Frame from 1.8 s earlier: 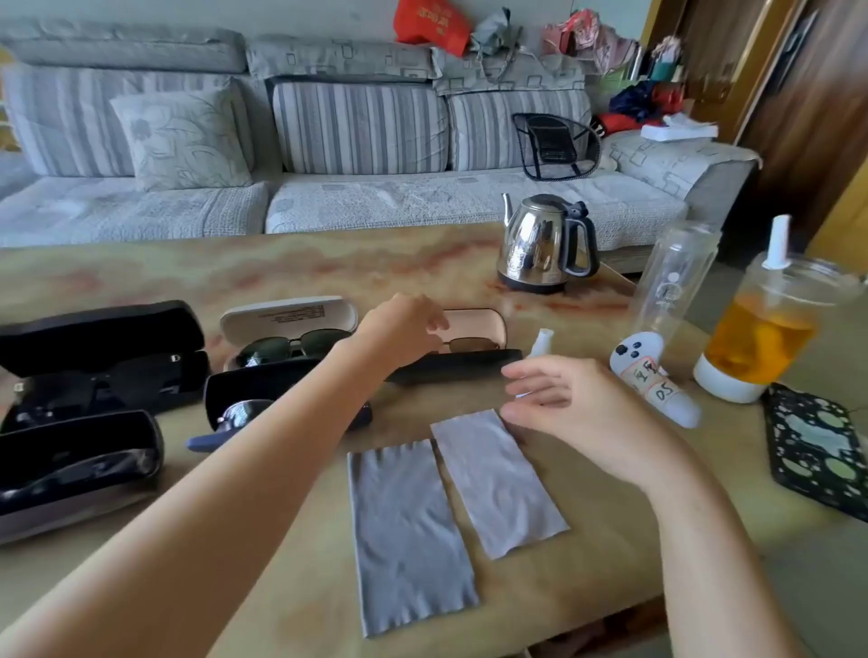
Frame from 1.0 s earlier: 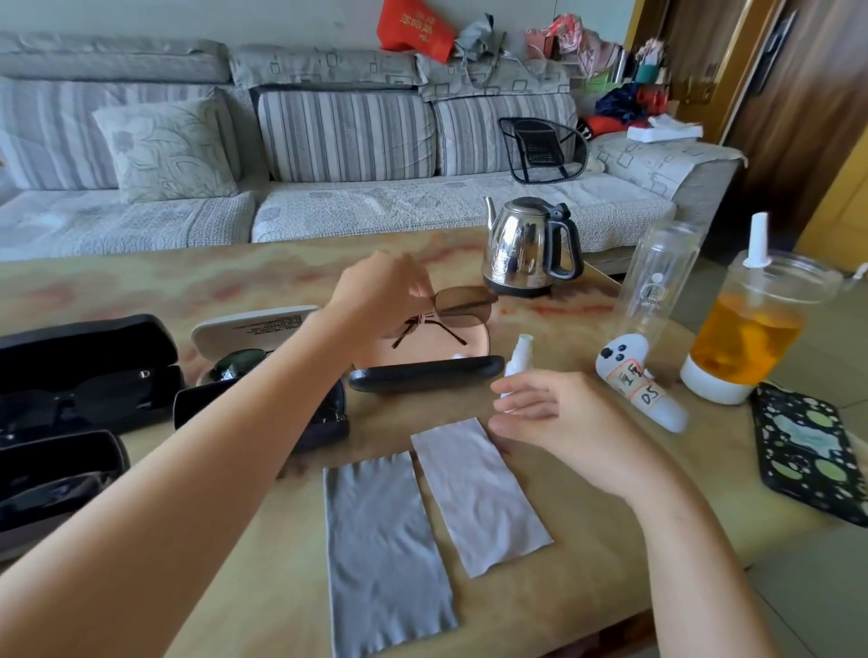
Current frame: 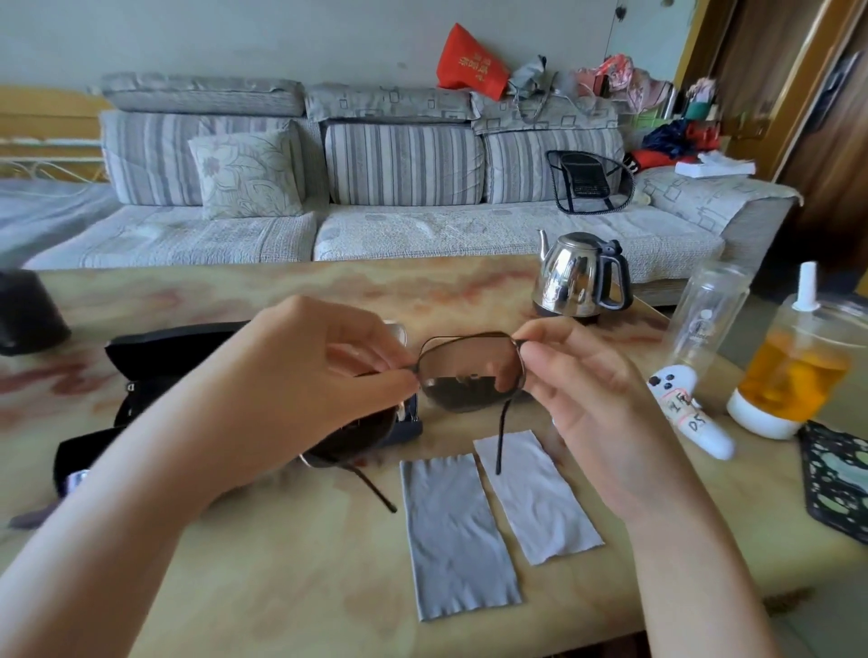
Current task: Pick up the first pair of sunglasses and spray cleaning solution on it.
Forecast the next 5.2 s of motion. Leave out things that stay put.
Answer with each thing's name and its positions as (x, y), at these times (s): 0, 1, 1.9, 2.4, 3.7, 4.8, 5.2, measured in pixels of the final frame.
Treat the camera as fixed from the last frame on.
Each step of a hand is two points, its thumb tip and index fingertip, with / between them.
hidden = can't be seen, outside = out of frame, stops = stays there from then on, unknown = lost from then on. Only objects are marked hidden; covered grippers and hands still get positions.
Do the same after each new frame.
brown-lens metal-frame sunglasses: (414, 380) (374, 434) (341, 430) (333, 424) (329, 426) (339, 426) (342, 426)
small white spray bottle: (579, 388) (571, 394) (529, 409) (499, 387) (460, 416) (467, 407) (464, 420)
black glasses case with pink lining: (472, 373) (472, 373) (472, 373) (482, 366) (411, 378) stops
left hand: (426, 381)/(417, 380) (407, 452)/(380, 454) (350, 421)/(356, 441) (355, 422)/(339, 434) (330, 406)/(334, 432) (339, 407)/(347, 430) (334, 409)/(362, 432)
right hand: (517, 363)/(518, 347) (556, 393)/(580, 380) (490, 379)/(480, 368) (493, 402)/(497, 406) (462, 371)/(439, 383) (478, 372)/(458, 300) (453, 403)/(440, 335)

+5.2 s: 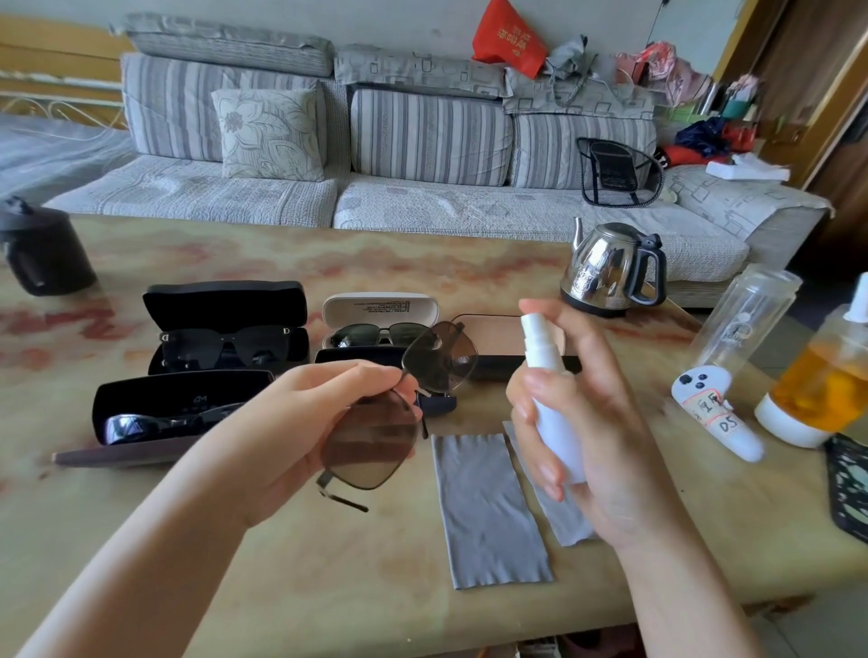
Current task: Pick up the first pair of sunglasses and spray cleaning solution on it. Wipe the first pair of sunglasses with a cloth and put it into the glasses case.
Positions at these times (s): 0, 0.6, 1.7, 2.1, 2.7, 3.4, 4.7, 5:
brown-lens metal-frame sunglasses: (410, 393) (417, 400) (406, 398) (408, 400) (406, 399) (400, 394) (424, 469) (420, 475)
small white spray bottle: (552, 397) (520, 386) (529, 419) (624, 414) (596, 428) stops
dark gray cleaning cloth: (488, 509) (488, 509) (488, 509) (488, 509) (488, 509) (490, 501) (431, 411) (435, 405)
left hand: (402, 375)/(428, 401) (412, 393)/(439, 412) (398, 384)/(429, 397) (396, 389)/(427, 404) (396, 386)/(425, 401) (391, 381)/(418, 392) (409, 422)/(447, 432) (404, 419)/(426, 447)
right hand: (525, 380)/(517, 311) (488, 394)/(476, 348) (515, 404)/(521, 327) (612, 400)/(641, 356) (621, 368)/(621, 333) (460, 415)/(466, 428) (444, 382)/(446, 399) (439, 415)/(412, 399)

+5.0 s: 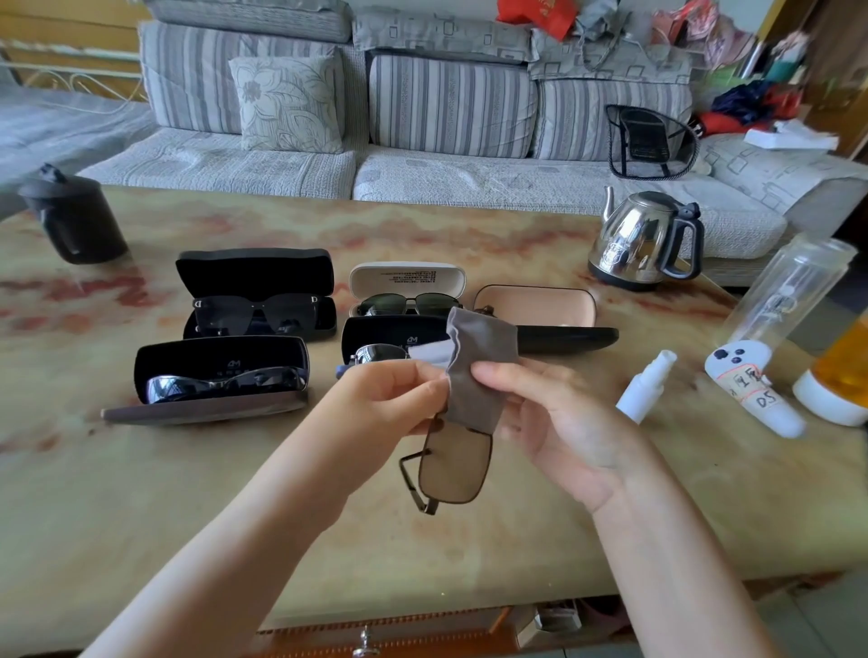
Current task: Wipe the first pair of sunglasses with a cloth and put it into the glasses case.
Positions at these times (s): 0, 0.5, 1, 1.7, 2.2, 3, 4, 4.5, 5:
brown-lens metal-frame sunglasses: (456, 437) (480, 430) (459, 420) (477, 418) (465, 423) (451, 363) (432, 337) (434, 339) (445, 337)
dark gray cleaning cloth: (475, 366) (492, 351) (497, 342) (518, 325) (487, 343) (481, 357) (439, 404) (426, 425) (438, 414)
left hand: (440, 382)/(461, 410) (479, 396)/(488, 408) (466, 381)/(479, 397) (482, 395)/(488, 407) (468, 391)/(483, 392) (442, 363)/(459, 370) (426, 347)/(448, 356) (427, 366)/(451, 368) (433, 362)/(461, 366)
right hand: (478, 377)/(448, 363) (487, 338)/(456, 343) (499, 352)/(476, 328) (529, 310)/(509, 307) (478, 343)/(470, 327) (469, 364)/(459, 342) (466, 387)/(434, 384) (424, 409)/(406, 395) (440, 381)/(418, 375)

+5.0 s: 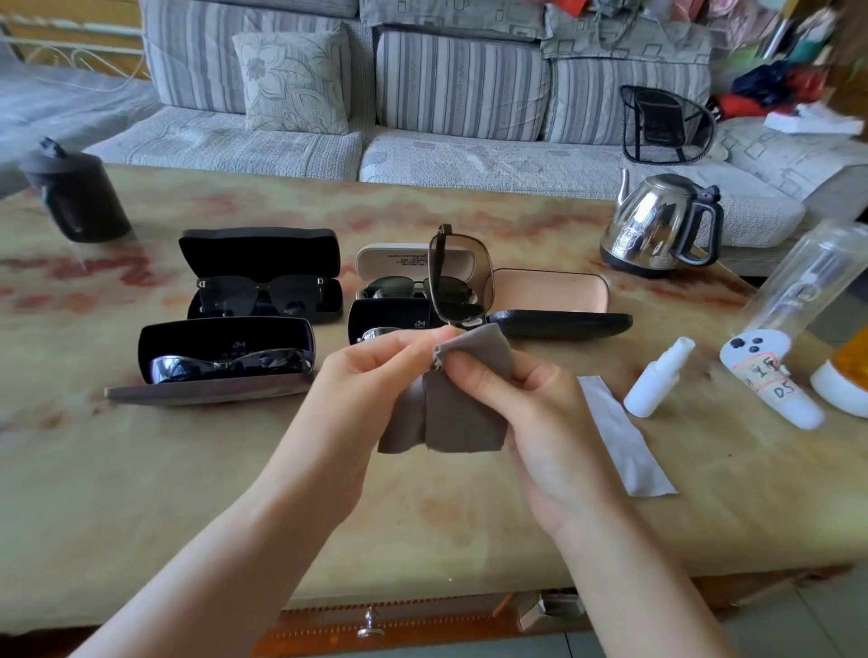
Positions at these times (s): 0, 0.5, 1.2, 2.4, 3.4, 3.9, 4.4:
brown-lens metal-frame sunglasses: (458, 317) (465, 314) (451, 306) (457, 316) (448, 314) (418, 302) (430, 321)
dark gray cleaning cloth: (454, 395) (465, 387) (463, 377) (455, 396) (446, 394) (438, 408) (505, 368)
left hand: (446, 343)/(474, 349) (462, 345)/(474, 346) (452, 337)/(476, 348) (469, 327)/(471, 355) (447, 326)/(459, 363) (407, 305)/(437, 312) (434, 303)/(443, 335)
right hand: (453, 362)/(429, 356) (448, 354)/(432, 352) (478, 319)/(457, 379) (460, 363)/(430, 356) (456, 335)/(436, 382) (439, 399)/(423, 403) (490, 347)/(464, 349)

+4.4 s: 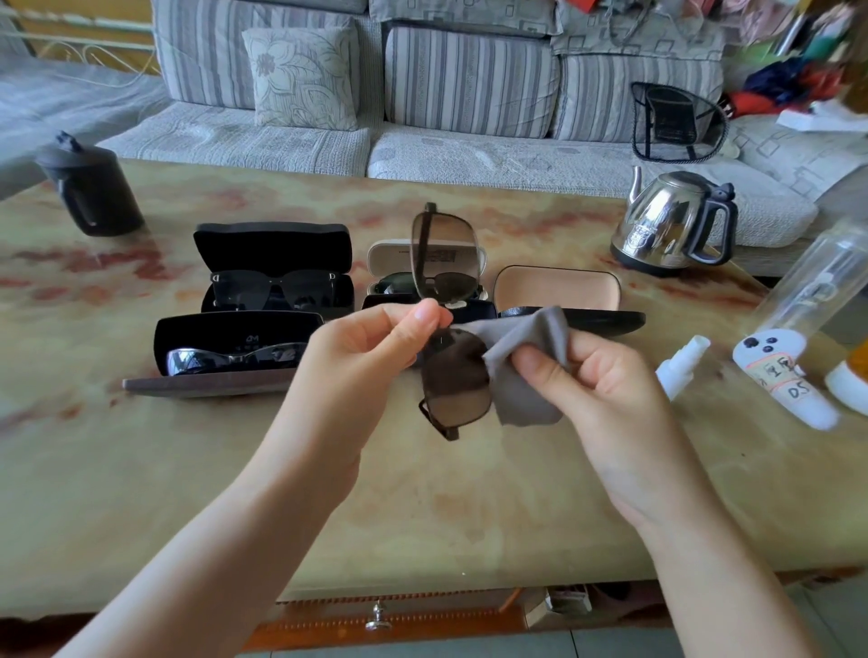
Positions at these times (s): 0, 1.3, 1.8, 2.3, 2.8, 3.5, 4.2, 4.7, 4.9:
brown-lens metal-frame sunglasses: (449, 316) (480, 351) (462, 339) (433, 326) (425, 313) (407, 301) (430, 319) (437, 324) (440, 325)
dark gray cleaning cloth: (523, 364) (568, 354) (565, 361) (526, 454) (525, 433) (519, 434) (486, 480) stops
pale lavender cleaning cloth: (641, 435) (641, 435) (641, 435) (641, 435) (641, 435) (641, 435) (593, 431) (545, 359) (495, 358)
left hand: (453, 297)/(461, 330) (479, 341)/(487, 358) (446, 316)/(459, 347) (423, 303)/(443, 330) (412, 305)/(434, 330) (391, 291)/(408, 307) (418, 307)/(438, 334) (426, 310)/(448, 335) (428, 309)/(451, 326)
right hand: (508, 342)/(482, 344) (539, 339)/(532, 327) (574, 327)/(543, 336) (503, 425)/(525, 446) (512, 389)/(505, 397) (506, 390)/(486, 402) (561, 399)/(589, 418) (561, 339)/(561, 346) (534, 346)/(519, 334)

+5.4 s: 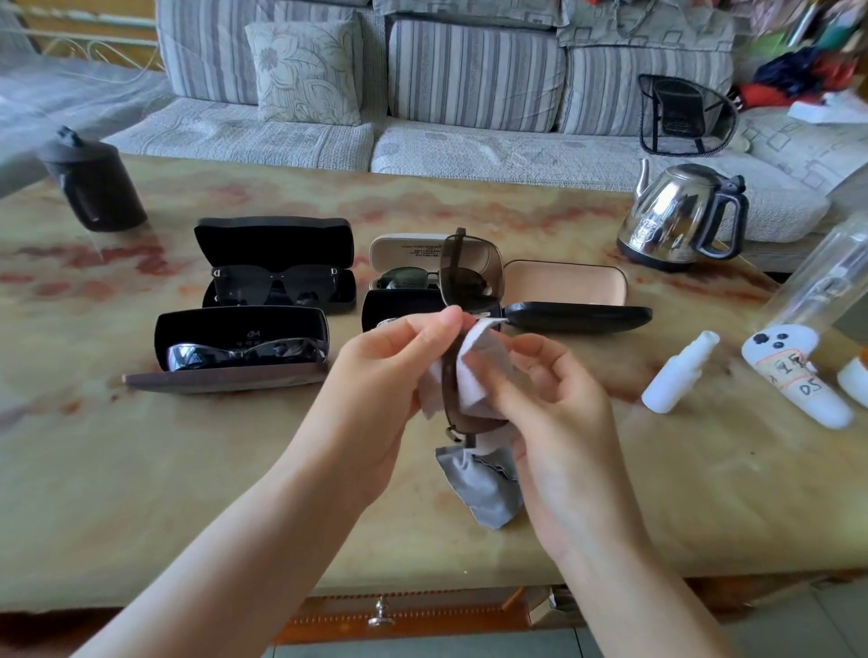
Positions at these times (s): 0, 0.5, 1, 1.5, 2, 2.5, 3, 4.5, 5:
brown-lens metal-frame sunglasses: (468, 315) (480, 310) (458, 299) (500, 309) (511, 298) (478, 296) (500, 287) (479, 298) (488, 297)
pale lavender cleaning cloth: (475, 380) (477, 385) (468, 389) (482, 376) (505, 358) (487, 362) (496, 367) (489, 374) (502, 358)
left hand: (453, 309)/(477, 340) (476, 323)/(500, 346) (455, 302)/(475, 325) (482, 323)/(493, 369) (510, 346)/(518, 326) (489, 334)/(481, 337) (489, 317)/(494, 376) (477, 317)/(496, 347) (486, 332)/(506, 353)
right hand: (477, 362)/(488, 342) (468, 374)/(441, 377) (428, 415)/(432, 409) (472, 377)/(443, 362) (509, 350)/(471, 341) (482, 344)/(451, 360) (491, 354)/(469, 358) (474, 412)/(464, 396) (490, 364)/(464, 360)

